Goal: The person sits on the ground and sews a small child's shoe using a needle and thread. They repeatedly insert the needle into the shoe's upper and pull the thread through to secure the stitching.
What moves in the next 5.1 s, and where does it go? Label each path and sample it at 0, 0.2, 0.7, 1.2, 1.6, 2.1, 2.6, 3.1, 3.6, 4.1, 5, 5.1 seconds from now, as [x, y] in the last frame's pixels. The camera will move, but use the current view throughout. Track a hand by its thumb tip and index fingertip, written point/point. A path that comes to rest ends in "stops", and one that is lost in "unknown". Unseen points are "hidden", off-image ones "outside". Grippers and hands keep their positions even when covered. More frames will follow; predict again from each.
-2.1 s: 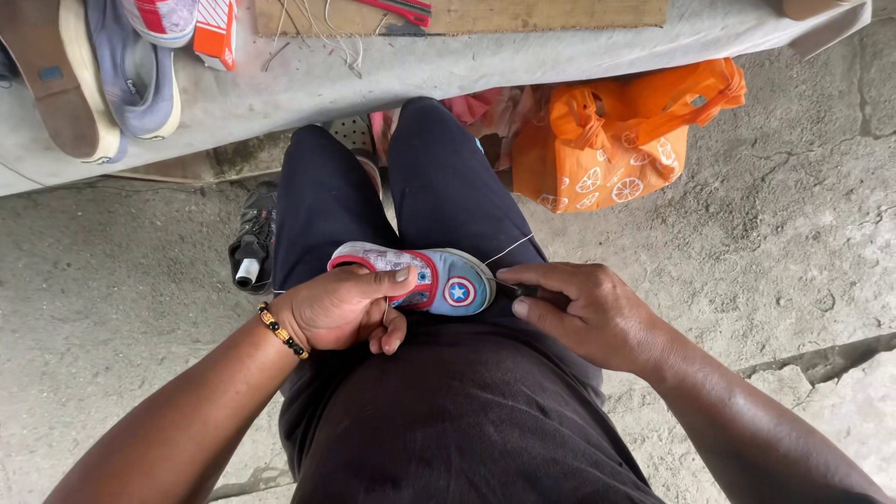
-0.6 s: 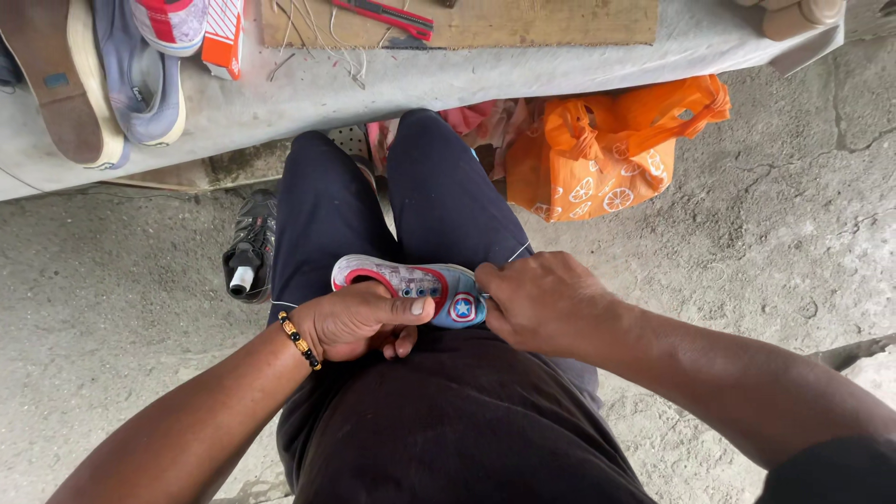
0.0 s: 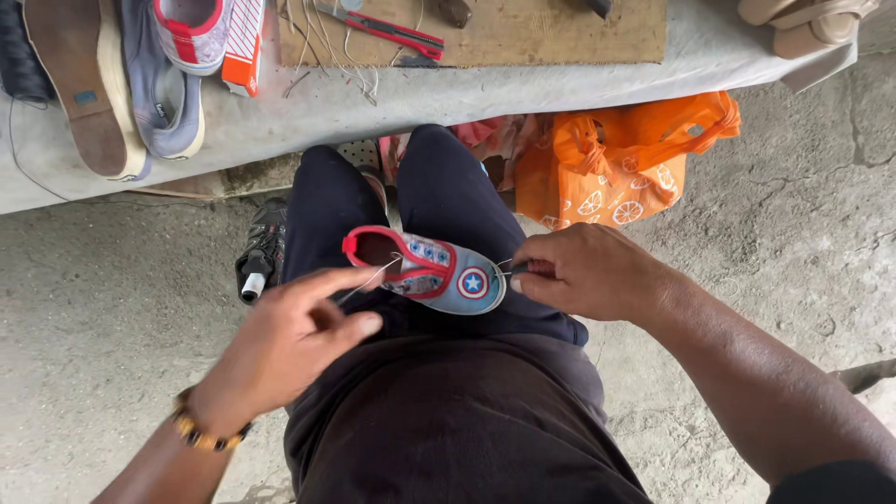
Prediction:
blue and red child's shoe with star shield: [427, 273] [426, 272] [426, 271] [436, 272] [436, 269] [432, 269] [433, 271] [430, 275] [428, 273] [440, 280] [444, 271] [446, 271]
dark-handled stitching awl: [519, 270] [521, 270] [525, 269] [518, 280] [503, 284] [506, 281] [501, 279] [503, 283] [504, 278] [512, 260] [596, 259] [617, 263]
white sewing thread: [367, 280] [326, 291] [379, 288] [421, 285] [417, 290] [415, 293] [406, 297] [412, 299] [413, 299] [298, 291] [542, 242] [554, 243]
left hand: [377, 330]/[385, 281] [263, 315]/[271, 300] [337, 335]/[365, 314] [441, 288]/[410, 323] [443, 313]/[408, 330] [443, 325]/[447, 316] [428, 340]/[390, 337] [430, 335]/[397, 335] [428, 333]/[399, 329] [400, 304]/[414, 299] [395, 293]/[401, 296] [392, 288]/[397, 294]
right hand: [520, 285]/[520, 271] [520, 282]/[518, 270] [518, 285]/[517, 271] [515, 290]/[526, 278] [503, 293]/[527, 285] [498, 292]/[522, 288] [498, 292]/[527, 285] [491, 296]/[523, 289] [496, 288]/[517, 282] [512, 268]/[527, 261] [599, 259]/[573, 266] [627, 257]/[595, 263]

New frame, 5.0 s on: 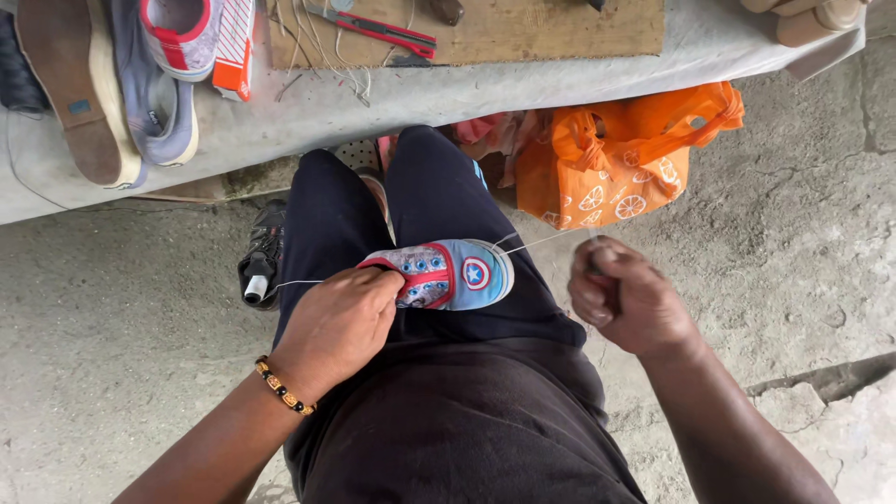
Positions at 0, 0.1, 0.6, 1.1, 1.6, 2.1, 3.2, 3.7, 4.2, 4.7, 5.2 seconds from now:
blue and red child's shoe with star shield: [437, 274] [439, 274] [429, 269] [429, 269] [429, 269] [429, 269] [426, 277] [427, 279] [424, 280] [421, 281] [406, 287]
dark-handled stitching awl: [594, 258] [615, 262] [575, 307] [548, 230] [528, 238] [534, 267] [858, 209] [523, 265] [529, 272] [537, 282] [527, 293]
white sewing thread: [539, 241] [552, 241] [376, 274] [369, 272] [295, 275] [343, 270] [370, 283] [371, 286] [340, 275] [391, 311] [291, 239]
left hand: [391, 296]/[397, 299] [388, 291]/[392, 296] [332, 291]/[349, 289] [311, 289]/[326, 284] [153, 308]/[172, 308] [321, 296]/[324, 254] [349, 294]/[353, 258] [344, 288]/[347, 260] [287, 279]/[263, 313] [381, 275]/[409, 266] [418, 306]/[392, 366]
right hand: [596, 258]/[570, 266] [625, 256]/[592, 262] [584, 310]/[571, 320] [542, 248]/[531, 240] [521, 251]/[524, 239] [525, 274]/[519, 262] [851, 231]/[804, 202] [494, 283]/[494, 245] [489, 275]/[527, 284] [496, 299]/[499, 248] [486, 307]/[484, 256]

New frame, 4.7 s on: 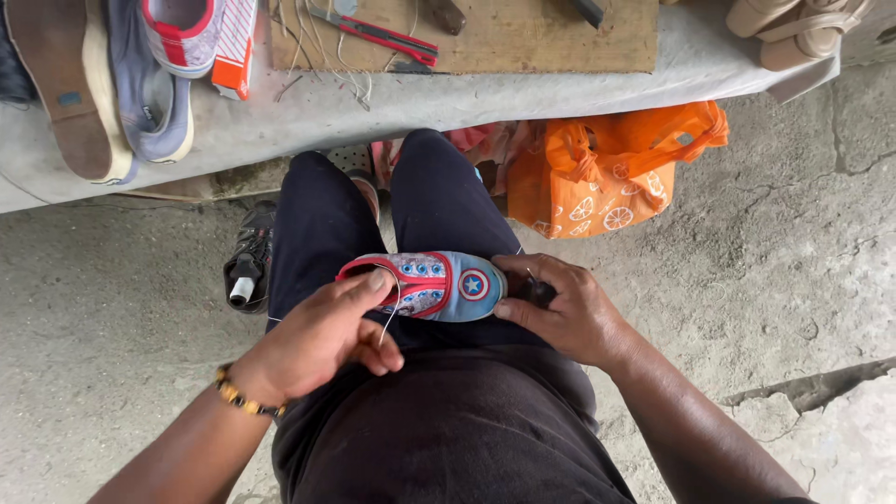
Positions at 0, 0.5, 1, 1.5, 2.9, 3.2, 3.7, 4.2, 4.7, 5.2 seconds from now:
blue and red child's shoe with star shield: [424, 286] [411, 292] [399, 323] [397, 272] [422, 252] [425, 258] [425, 262] [421, 260] [413, 269] [415, 269]
dark-handled stitching awl: [536, 290] [528, 301] [515, 313] [503, 263] [495, 256] [493, 261] [485, 269] [505, 252] [519, 252] [514, 256]
white sewing thread: [391, 315] [293, 241] [293, 241] [293, 241] [293, 241] [293, 241] [293, 241] [293, 241] [335, 275] [370, 285]
left hand: [384, 279]/[409, 271] [420, 311]/[392, 370] [404, 318]/[390, 360] [353, 299]/[342, 274] [461, 269]/[456, 232] [469, 273]/[459, 241] [467, 275]/[459, 246] [457, 283]/[445, 235] [288, 300]/[289, 285] [358, 277]/[373, 268]
right hand: [496, 306]/[499, 256] [487, 313]/[486, 263] [479, 320]/[470, 273] [475, 272]/[468, 239] [503, 263]/[478, 244] [501, 265]/[484, 256] [483, 274]/[491, 273] [499, 266]/[493, 257] [511, 267]/[505, 255] [505, 268]/[501, 253]

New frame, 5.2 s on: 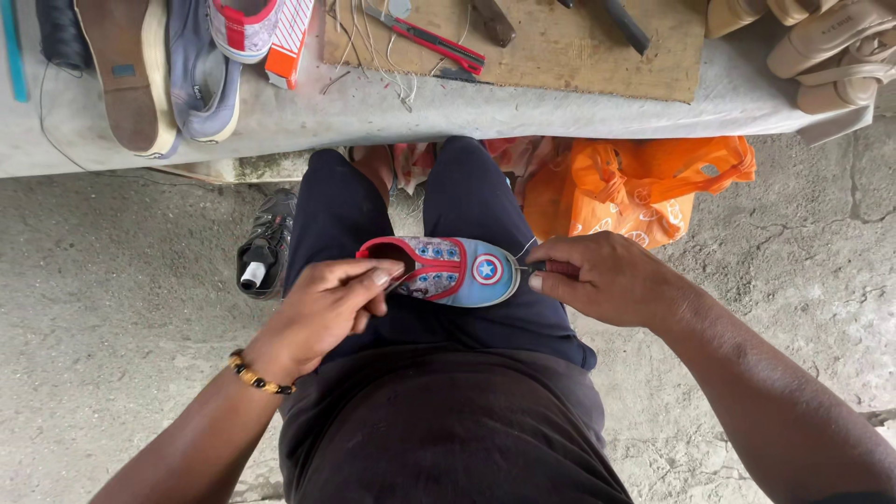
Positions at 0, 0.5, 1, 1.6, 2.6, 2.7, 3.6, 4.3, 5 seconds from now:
dark-handled stitching awl: [539, 266] [523, 277] [528, 260] [529, 260] [518, 275] [514, 271] stops
white sewing thread: [398, 281] [535, 237] [411, 270] [404, 295] [416, 282] [419, 278] stops
left hand: [385, 272]/[399, 264] [447, 293]/[430, 297] [432, 298]/[419, 310] [320, 400]/[336, 381] [432, 315]/[421, 312] [433, 315]/[429, 308] [453, 320]/[452, 306] [446, 329]/[443, 313] [449, 326]/[447, 312]
right hand: [530, 278]/[526, 262] [524, 283]/[550, 276] [523, 272]/[548, 268] [531, 273]/[536, 266] [514, 281]/[539, 280] [511, 283]/[536, 280] [502, 283]/[535, 276] stops

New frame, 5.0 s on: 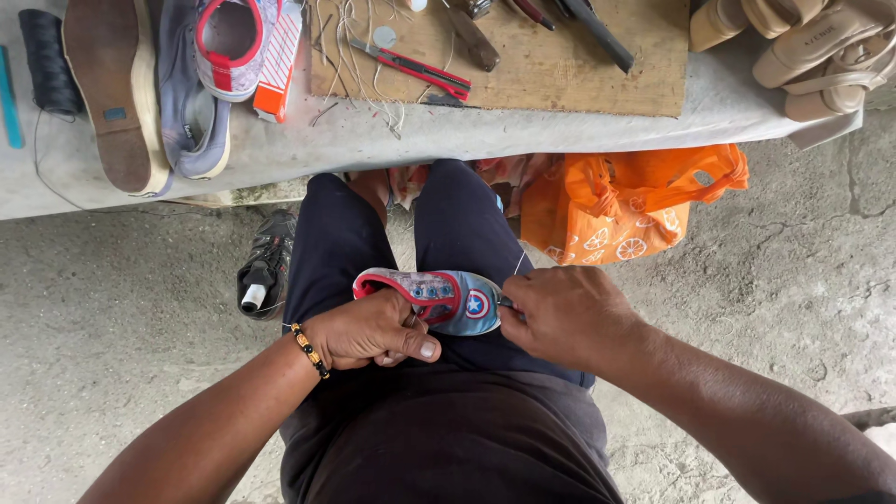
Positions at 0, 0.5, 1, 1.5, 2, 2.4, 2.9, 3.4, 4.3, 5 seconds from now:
blue and red child's shoe with star shield: [430, 298] [430, 301] [429, 296] [440, 297] [439, 298] [438, 308] stops
dark-handled stitching awl: [505, 300] [508, 303] [512, 303] [519, 314] [529, 315] [519, 311] [542, 315] [515, 319] [522, 324] [548, 329]
white sewing thread: [417, 318] [408, 324] [316, 328] stops
left hand: [445, 358]/[443, 342] [426, 365]/[441, 342] [435, 314]/[431, 302] [463, 312]/[452, 309] [468, 310]/[459, 311] [474, 324]/[462, 319] [475, 315]/[457, 317] [465, 331]/[459, 323] [477, 319]/[461, 319] [474, 327]/[461, 330]
right hand: [496, 311]/[525, 308] [505, 313]/[527, 311] [506, 315]/[508, 294] [512, 322]/[514, 310] [525, 333]/[515, 314] [515, 319]/[534, 311] [541, 327]/[537, 312] [515, 321]/[542, 321] [523, 334]/[544, 331] [542, 339]/[553, 339]

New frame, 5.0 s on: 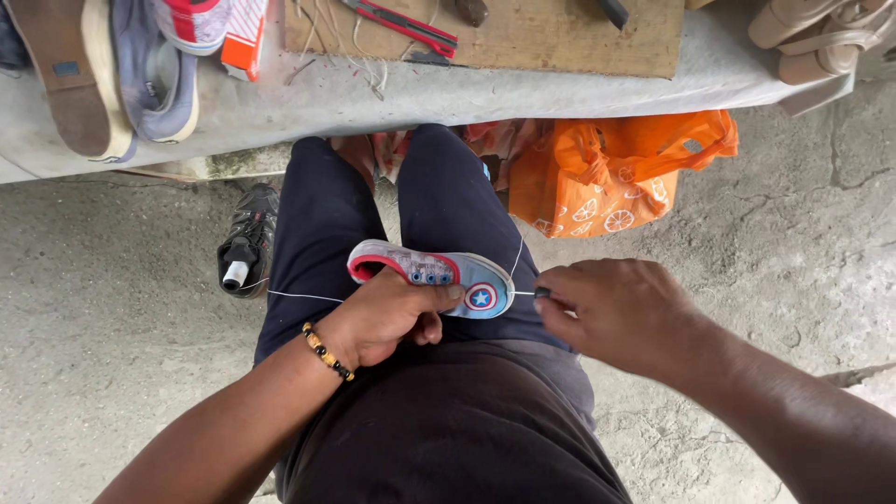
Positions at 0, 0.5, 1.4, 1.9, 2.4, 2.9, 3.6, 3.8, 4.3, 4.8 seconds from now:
dark-handled stitching awl: [540, 293] [506, 293] [524, 262] [523, 261] [515, 272] [513, 276] [509, 274] [507, 279] stops
white sewing thread: [304, 295] [304, 295] [338, 284] [384, 288] [432, 286] [420, 289] [414, 287] [417, 290] [410, 302] [421, 305]
left hand: [465, 293]/[452, 296] [453, 306]/[429, 325] [273, 314]/[274, 304] [362, 299]/[391, 278] [440, 309]/[412, 319] [440, 327]/[430, 322] [446, 324]/[428, 317] [447, 333]/[435, 321] [442, 344]/[429, 334] [446, 350]/[403, 341]
right hand: [534, 302]/[545, 303] [507, 300]/[533, 303] [520, 276]/[515, 259] [516, 274]/[517, 259] [508, 279]/[535, 279] [506, 287]/[535, 277] [500, 285]/[529, 282] [500, 280]/[532, 281] [500, 290]/[535, 284] [502, 291]/[529, 287]

